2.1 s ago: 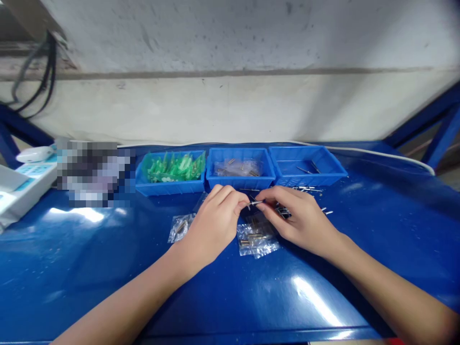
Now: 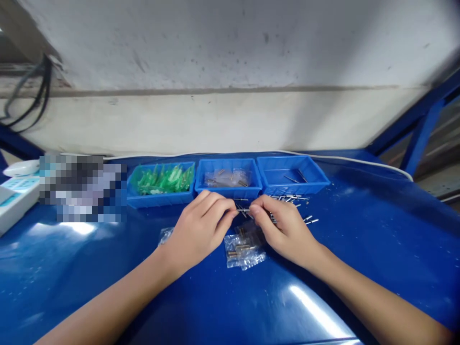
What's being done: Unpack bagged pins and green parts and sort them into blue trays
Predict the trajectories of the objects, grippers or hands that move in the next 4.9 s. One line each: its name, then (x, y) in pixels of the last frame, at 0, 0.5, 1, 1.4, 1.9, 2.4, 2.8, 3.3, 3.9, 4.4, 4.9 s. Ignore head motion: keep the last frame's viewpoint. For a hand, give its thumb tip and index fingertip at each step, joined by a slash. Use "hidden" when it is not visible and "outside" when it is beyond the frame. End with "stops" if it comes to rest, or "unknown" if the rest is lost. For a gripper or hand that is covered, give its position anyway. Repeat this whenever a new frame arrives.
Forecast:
thin metal pin: (244, 211) (241, 216) (290, 167) (274, 170) stops
pile of metal pins: (279, 208) (279, 208) (279, 208) (279, 208) (264, 213) (256, 214) (267, 229) (252, 234) (242, 237) (236, 243) (236, 243)
clear bags of brass pins: (244, 249) (244, 249) (244, 249) (244, 249) (244, 249) (244, 249) (244, 249) (234, 269) (225, 279) (222, 285) (222, 285)
left hand: (231, 214)/(233, 215) (227, 214)/(231, 217) (247, 222)/(248, 201) (235, 214)/(233, 202) (233, 211)/(230, 209) (225, 219)/(225, 221) (226, 220)/(229, 215) (217, 217)/(221, 221) (220, 217)/(223, 224) (222, 213)/(228, 210) (228, 215)/(229, 220)
right hand: (251, 208)/(251, 219) (249, 221)/(251, 227) (302, 170)/(301, 175) (293, 196)/(292, 197) (265, 217)/(266, 202) (248, 229)/(248, 207) (279, 206)/(281, 197) (237, 218)/(233, 211) (244, 224)/(235, 216) (239, 220)/(235, 217) (242, 217)/(242, 223)

